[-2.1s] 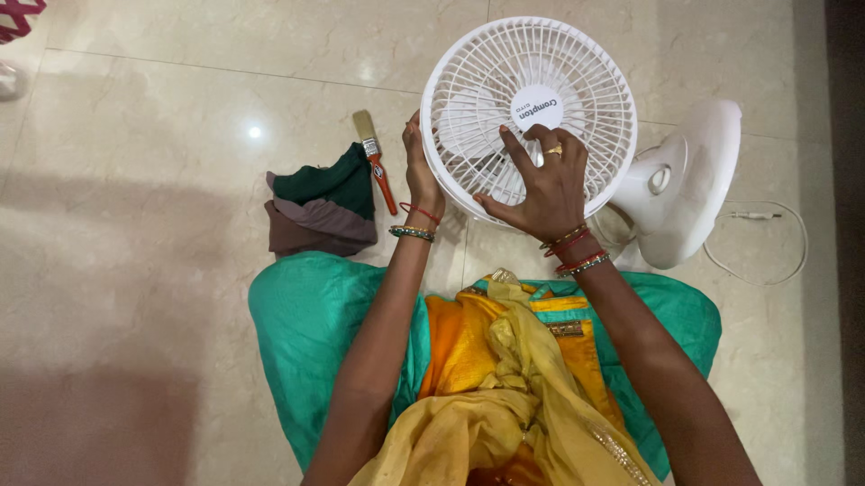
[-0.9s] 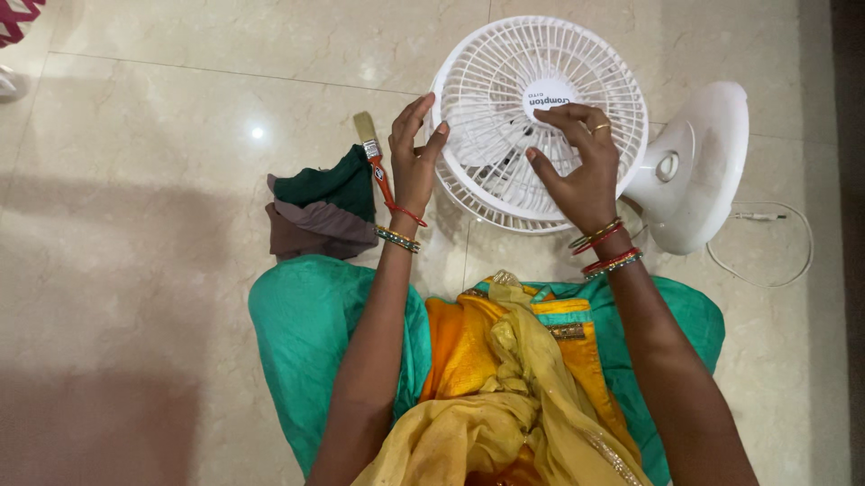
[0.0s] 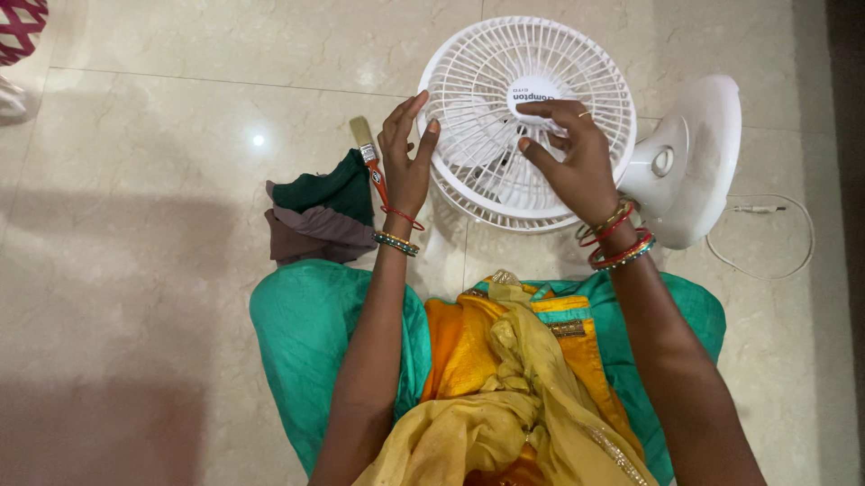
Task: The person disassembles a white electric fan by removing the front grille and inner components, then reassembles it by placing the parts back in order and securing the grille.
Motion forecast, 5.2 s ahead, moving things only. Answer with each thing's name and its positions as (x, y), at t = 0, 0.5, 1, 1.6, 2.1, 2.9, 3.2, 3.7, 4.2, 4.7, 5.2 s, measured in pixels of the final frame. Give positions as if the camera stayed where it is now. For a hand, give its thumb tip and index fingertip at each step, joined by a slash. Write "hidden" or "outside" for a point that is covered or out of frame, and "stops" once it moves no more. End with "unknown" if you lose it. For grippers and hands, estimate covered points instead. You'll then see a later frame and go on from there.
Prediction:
left hand: (439, 127)/(426, 97) (448, 132)/(431, 100) (432, 125)/(428, 97) (432, 129)/(424, 99) (435, 128)/(423, 98) (427, 127)/(417, 100) (428, 126)/(417, 99) (434, 124)/(421, 99) (438, 125)/(422, 103) (429, 128)/(419, 105) (424, 112)/(420, 100)
right hand: (523, 146)/(523, 112) (537, 139)/(535, 121) (639, 125)/(644, 91) (626, 119)/(623, 104) (613, 110)/(612, 92) (625, 135)/(628, 136) (622, 148)/(627, 136) (635, 135)/(640, 127) (632, 129)/(641, 124) (625, 134)/(631, 132) (635, 75)/(608, 82)

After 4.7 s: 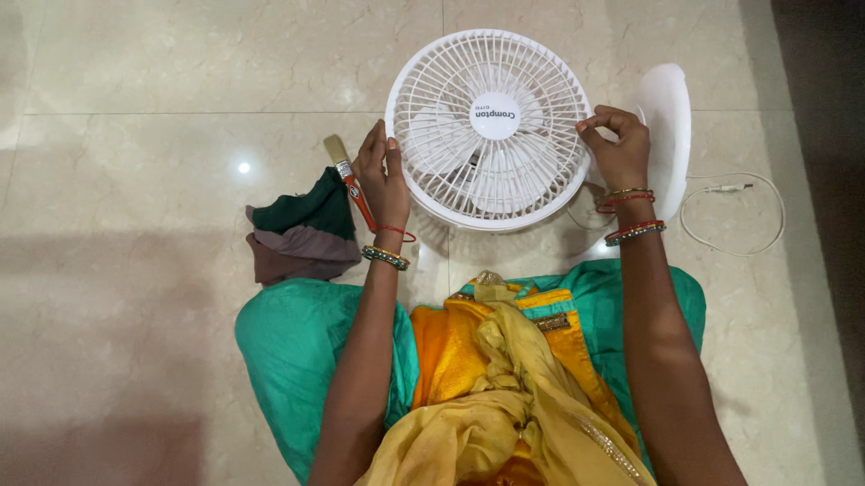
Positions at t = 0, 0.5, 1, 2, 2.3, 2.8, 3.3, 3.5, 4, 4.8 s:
round white front grille: (491, 124) (490, 124) (492, 131) (495, 160) (498, 159) (492, 150) (485, 149) (490, 147) (487, 143) (475, 150)
left hand: (394, 141)/(383, 121) (389, 126)/(385, 117) (399, 127)/(388, 114) (402, 99)/(421, 101) (406, 97)/(419, 96) (429, 117)/(420, 105) (422, 112)/(415, 100) (424, 106)/(407, 94) (338, 114)/(335, 112) (373, 161)/(376, 155)
right hand: (582, 128)/(587, 126) (584, 73)/(561, 82) (568, 67)/(547, 64) (443, 64)/(480, 86) (454, 57)/(481, 65) (529, 102)/(547, 102) (530, 97)/(553, 75) (497, 130)/(527, 83) (490, 160)/(510, 105) (425, 236)/(410, 189)

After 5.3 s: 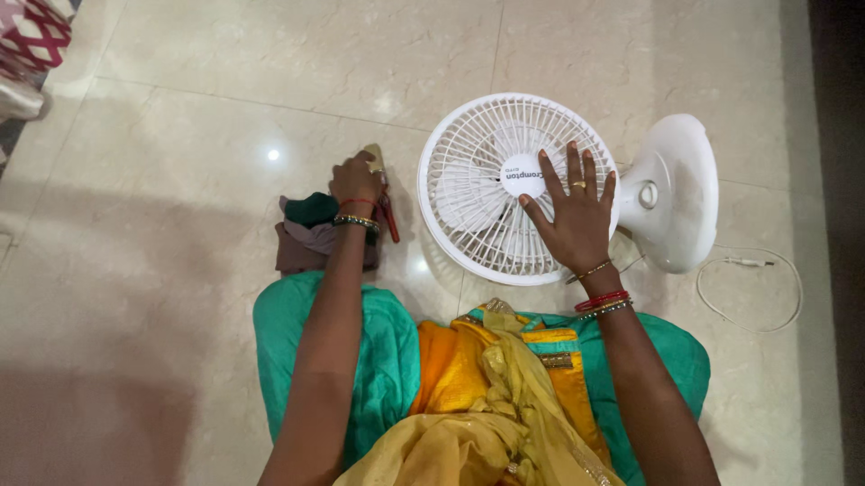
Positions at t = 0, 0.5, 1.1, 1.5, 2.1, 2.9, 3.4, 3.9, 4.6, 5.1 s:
white table fan: (562, 192) (564, 185) (568, 185) (568, 185) (562, 190) (563, 187) (562, 174) (562, 180) (572, 178) (573, 181)
round white front grille: (519, 186) (521, 177) (526, 175) (526, 175) (522, 181) (523, 177) (520, 165) (519, 170) (527, 168) (531, 168)
paintbrush with red handle: (383, 193) (377, 176) (386, 135) (358, 152) (394, 164) stops
left hand: (376, 174)/(369, 162) (398, 189)/(383, 180) (373, 140)/(383, 125) (365, 168)/(362, 151) (419, 145)/(426, 151) (449, 160)/(450, 162) (451, 159)/(432, 139) (447, 160)/(430, 141) (446, 163)/(424, 152) (495, 228)/(431, 213)
right hand: (523, 202)/(543, 155) (520, 191)/(545, 147) (441, 252)/(443, 210) (621, 167)/(639, 144) (597, 170)/(603, 160) (590, 172)/(578, 171) (612, 195)/(583, 188) (593, 234)/(586, 219) (597, 239)/(576, 222) (590, 249)/(570, 234)

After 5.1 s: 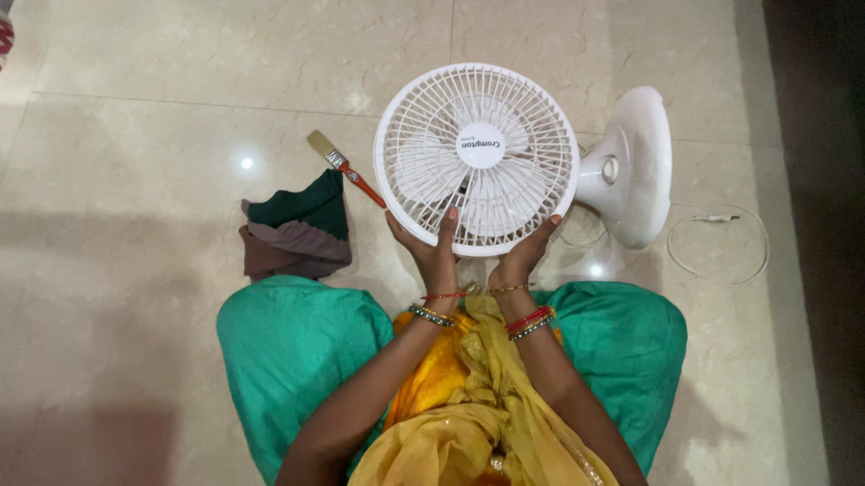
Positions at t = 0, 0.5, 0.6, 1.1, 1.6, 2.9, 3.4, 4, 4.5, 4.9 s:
white table fan: (522, 163) (518, 163) (511, 159) (471, 110) (496, 101) (667, 141) (665, 152) (668, 160) (666, 170) (679, 174)
round white front grille: (478, 155) (478, 151) (474, 145) (441, 91) (486, 79) (747, 181) (755, 184) (762, 190) (769, 192) (794, 207)
white power cord: (719, 243) (719, 243) (719, 243) (719, 243) (719, 243) (719, 243) (538, 220) (520, 194) (503, 266) (486, 243)
left hand: (453, 220)/(391, 213) (443, 206)/(393, 188) (439, 201)/(386, 178) (401, 176)/(319, 124) (444, 165)/(352, 85) (623, 240)/(606, 195) (529, 229)/(528, 220) (515, 190)/(505, 194) (520, 209)/(519, 217) (523, 157)/(517, 149)
right hand: (554, 228)/(535, 217) (547, 179)/(538, 171) (542, 178)/(536, 168) (508, 168)/(490, 160) (531, 181)/(515, 168) (642, 206)/(618, 181) (629, 206)/(606, 183) (631, 202)/(609, 179) (629, 209)/(609, 185) (641, 221)/(623, 198)

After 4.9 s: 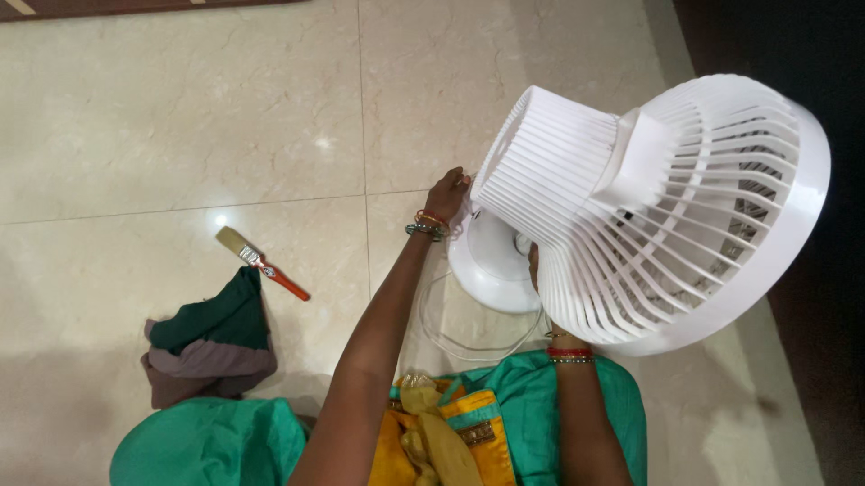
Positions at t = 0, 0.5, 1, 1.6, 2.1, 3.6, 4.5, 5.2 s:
white table fan: (632, 216) (670, 243) (654, 233) (644, 221) (651, 229) (649, 212) (679, 218) (650, 205)
round white front grille: (764, 263) (803, 342) (775, 311) (760, 323) (759, 343) (792, 262) (839, 280) (796, 255)
white power cord: (443, 270) (461, 170) (371, 186) (418, 225) (437, 222) (447, 210) (445, 223) (439, 238)
left hand: (468, 180)/(460, 171) (423, 139)/(425, 134) (253, 138)/(263, 152) (392, 174)/(394, 169) (400, 155)/(400, 153) (501, 181)/(507, 162) (432, 139)/(416, 139) (467, 190)/(465, 188)
right hand: (596, 264)/(575, 236) (607, 269)/(587, 242) (605, 274)/(586, 246) (598, 248)/(579, 223) (598, 245)/(581, 222) (501, 257)/(493, 239) (516, 248)/(538, 231) (467, 264)/(474, 275)

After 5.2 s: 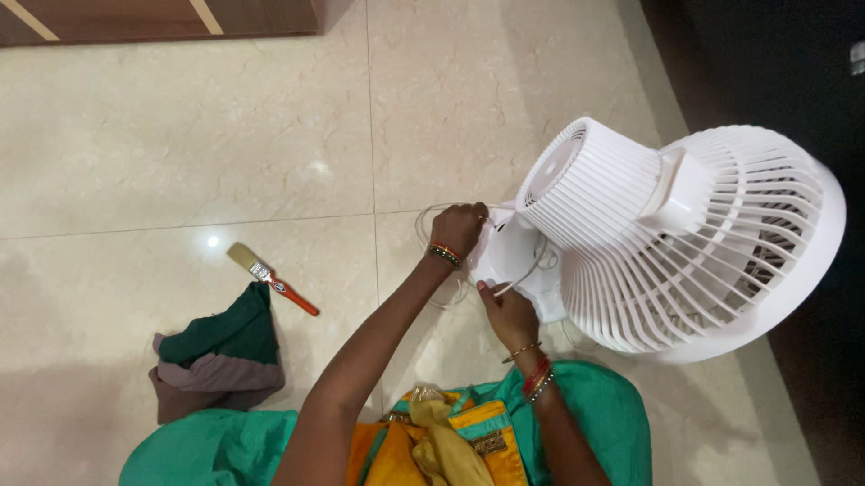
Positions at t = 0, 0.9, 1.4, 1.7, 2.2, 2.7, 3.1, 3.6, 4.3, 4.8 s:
white table fan: (655, 240) (649, 251) (669, 225) (668, 212) (662, 219) (612, 204) (625, 233) (641, 245) (622, 229) (597, 264)
round white front grille: (791, 290) (810, 288) outside (856, 238) (840, 239) (719, 220) (772, 281) (827, 293) (805, 240) (780, 298)
white power cord: (453, 263) (450, 262) (464, 282) (461, 279) (461, 277) (446, 228) (423, 239) (420, 272) (444, 289) (404, 280)
left hand: (482, 220)/(480, 217) (473, 273)/(464, 275) (493, 315)/(483, 304) (537, 342)/(541, 325) (509, 372)/(509, 354) (571, 346)/(560, 339) (627, 290)/(620, 286) (424, 222)/(427, 221) (437, 206)/(428, 204) (318, 207)/(308, 214)
right hand: (481, 288)/(487, 300) (549, 229)/(586, 134) (615, 190)/(649, 115) (604, 160)/(640, 84) (589, 150)/(637, 94) (521, 144)/(572, 66) (514, 226)/(549, 152) (551, 300)/(572, 229) (583, 327)/(601, 265) (517, 322)/(520, 260)

